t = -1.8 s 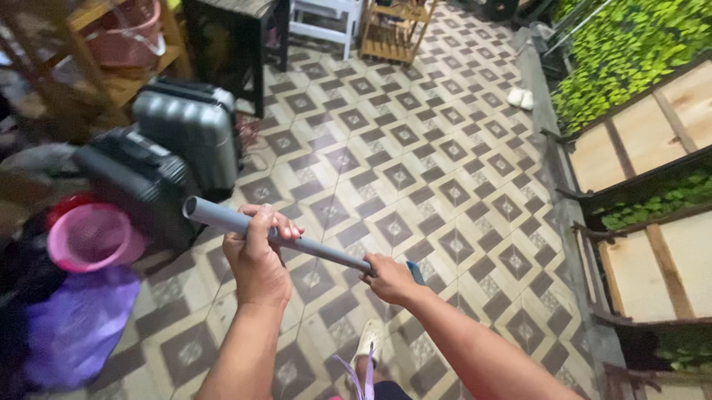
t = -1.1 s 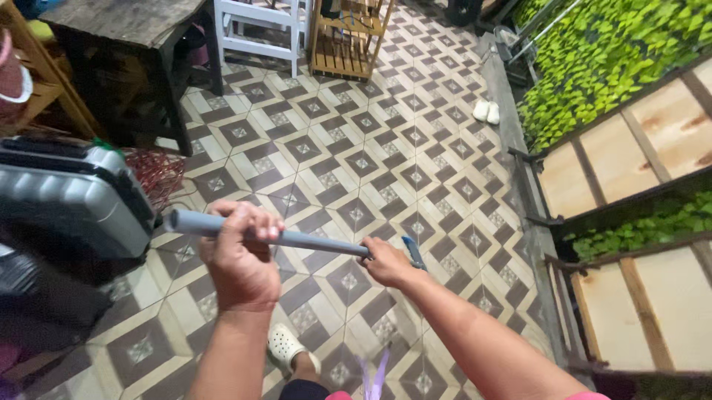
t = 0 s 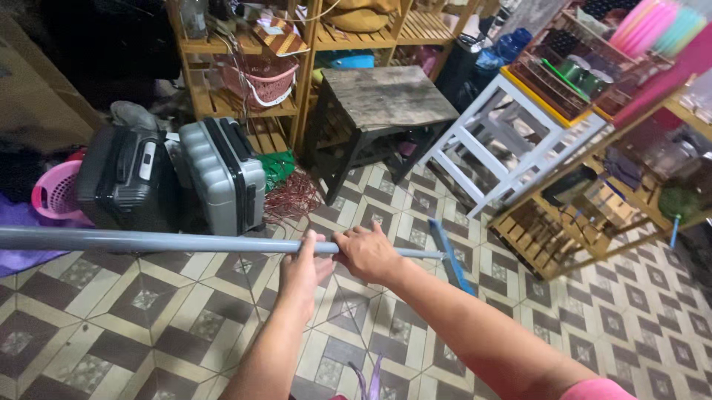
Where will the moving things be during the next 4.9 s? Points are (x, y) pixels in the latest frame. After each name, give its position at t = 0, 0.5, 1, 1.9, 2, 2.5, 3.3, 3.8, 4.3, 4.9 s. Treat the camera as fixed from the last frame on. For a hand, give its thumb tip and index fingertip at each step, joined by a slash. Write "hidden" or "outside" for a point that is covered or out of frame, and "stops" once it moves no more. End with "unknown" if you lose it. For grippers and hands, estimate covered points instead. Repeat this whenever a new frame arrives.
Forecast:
broom with grey handle and blue head: (267, 246) (329, 207) (320, 182) (408, 183) (408, 176) (396, 141) (419, 154) (403, 153) (436, 158) (416, 175)
left hand: (307, 232)/(319, 238) (289, 184)/(299, 190) (357, 149)/(354, 150) (449, 125)/(444, 126) (445, 129)/(441, 130) (437, 71)/(432, 74) (452, 90)/(451, 92) (429, 90)/(425, 88) (476, 137)/(469, 136) (441, 100)/(437, 104)
right hand: (338, 258)/(339, 243) (406, 199)/(407, 191) (390, 153)/(390, 144) (420, 106)/(413, 93) (422, 105)/(413, 92) (392, 70)/(382, 60) (392, 126)/(382, 120) (380, 84)/(369, 77) (400, 144)/(392, 141) (373, 123)/(365, 123)

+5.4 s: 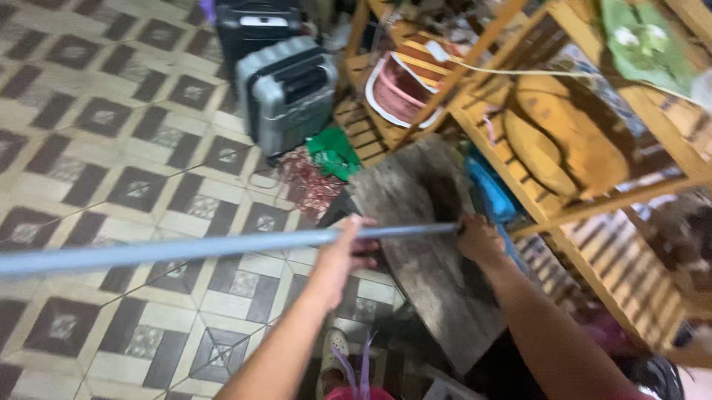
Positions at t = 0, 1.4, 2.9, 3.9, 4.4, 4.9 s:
broom with grey handle and blue head: (295, 239) (258, 201) (108, 284) outside outside outside
left hand: (353, 220)/(374, 227) (189, 180)/(212, 188) outside outside outside outside
right hand: (463, 230)/(460, 223) (349, 187)/(349, 181) (281, 262)/(290, 252) (185, 278)/(184, 263) (44, 248)/(48, 233) outside

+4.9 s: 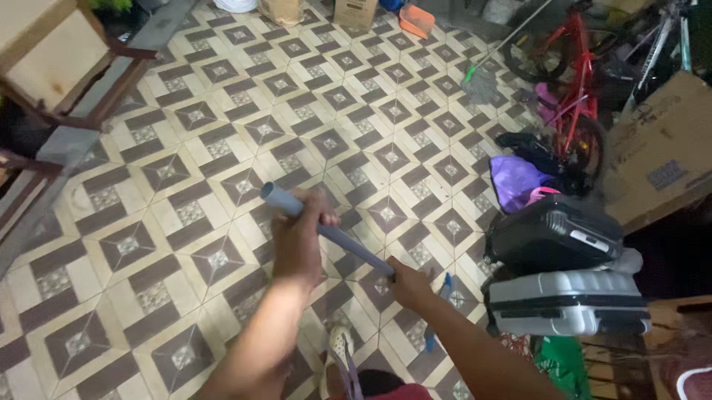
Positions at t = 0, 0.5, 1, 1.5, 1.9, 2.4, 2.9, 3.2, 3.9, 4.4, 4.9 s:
broom with grey handle and blue head: (350, 246) (425, 254) outside outside outside outside outside outside outside (477, 335) outside
left hand: (317, 193)/(322, 215) (425, 176)/(416, 194) (554, 357)/(549, 363) outside outside (600, 356)/(592, 369) outside outside outside (591, 318)/(560, 327) outside
right hand: (392, 279)/(390, 264) (427, 297)/(434, 290) outside outside outside outside outside outside/(461, 399) outside (437, 331)/(444, 332) outside

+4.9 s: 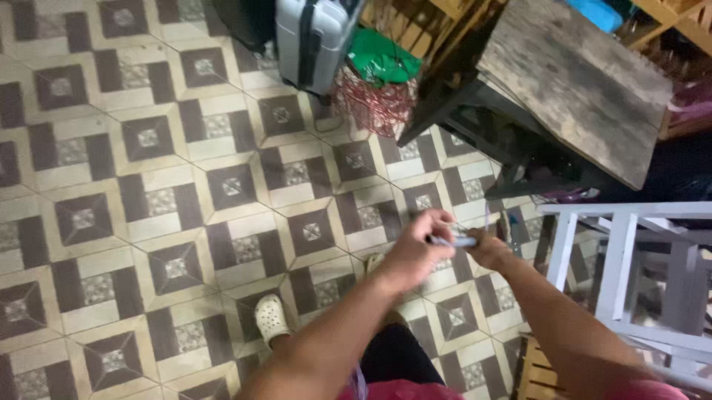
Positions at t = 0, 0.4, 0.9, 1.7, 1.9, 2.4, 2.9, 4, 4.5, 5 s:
broom with grey handle and blue head: (462, 241) (421, 191) (227, 163) (255, 169) (220, 169) (268, 180) (89, 202) (173, 324) (263, 395) outside
left hand: (452, 255)/(453, 226) (418, 156)/(420, 155) (69, 94)/(90, 94) (171, 126)/(188, 139) (44, 136)/(93, 154) (187, 160)/(198, 165) outside outside outside outside
right hand: (461, 245)/(462, 234) (419, 204)/(416, 197) (265, 177)/(270, 167) (289, 180)/(284, 174) (274, 172)/(272, 167) (292, 183)/(292, 174) (186, 204)/(199, 192) (245, 306)/(252, 293) (290, 368)/(299, 351) (61, 385)/(76, 370)

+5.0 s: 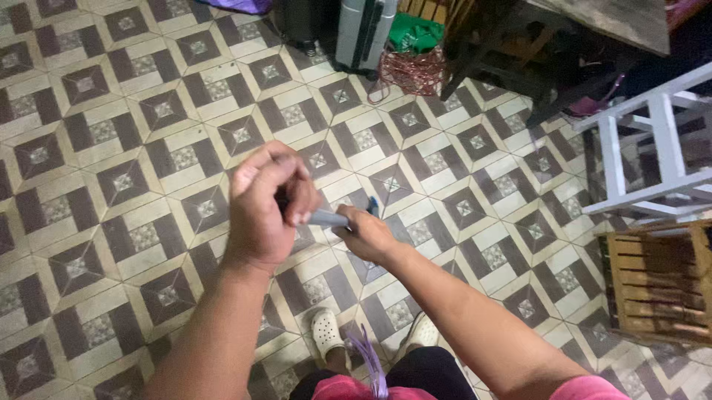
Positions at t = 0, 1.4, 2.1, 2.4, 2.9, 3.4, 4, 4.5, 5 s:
broom with grey handle and blue head: (329, 219) (565, 267) (557, 273) (519, 268) outside outside outside outside outside
left hand: (289, 155)/(299, 176) (600, 247)/(605, 236) (611, 269)/(621, 265) (567, 247)/(587, 240) outside outside outside outside outside
right hand: (337, 229)/(340, 222) (542, 280)/(537, 269) (503, 268)/(501, 248) (481, 274)/(479, 259) (500, 389)/(509, 391) (457, 384)/(457, 377) outside outside outside

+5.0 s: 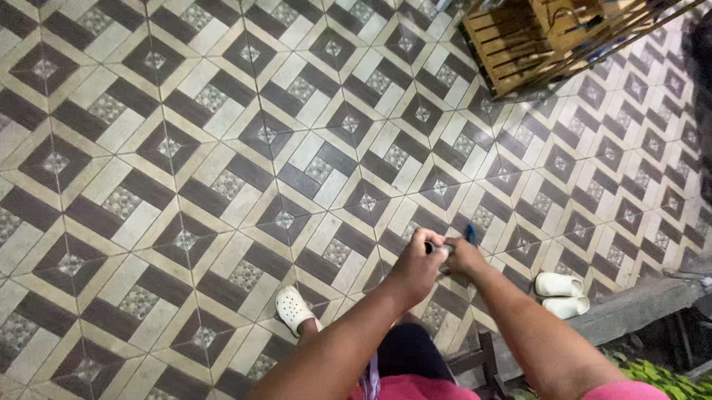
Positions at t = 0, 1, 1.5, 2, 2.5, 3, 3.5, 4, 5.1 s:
broom with grey handle and blue head: (447, 248) (510, 285) (428, 253) (520, 315) (392, 284) (350, 303) (230, 318) (350, 314) (399, 215)
left hand: (440, 251)/(438, 245) (541, 311)/(531, 278) (451, 246)/(449, 230) (540, 335)/(531, 304) (389, 267)/(390, 260) (311, 327)/(316, 332) (164, 363)/(187, 372) (312, 338)/(324, 346) (375, 234)/(382, 243)
right hand: (439, 254)/(441, 246) (487, 275)/(487, 270) (396, 250)/(397, 244) (497, 314)/(493, 302) (328, 255)/(321, 248) (362, 290)/(357, 285) (241, 292)/(225, 288) (359, 298)/(353, 291) (368, 229)/(366, 223)

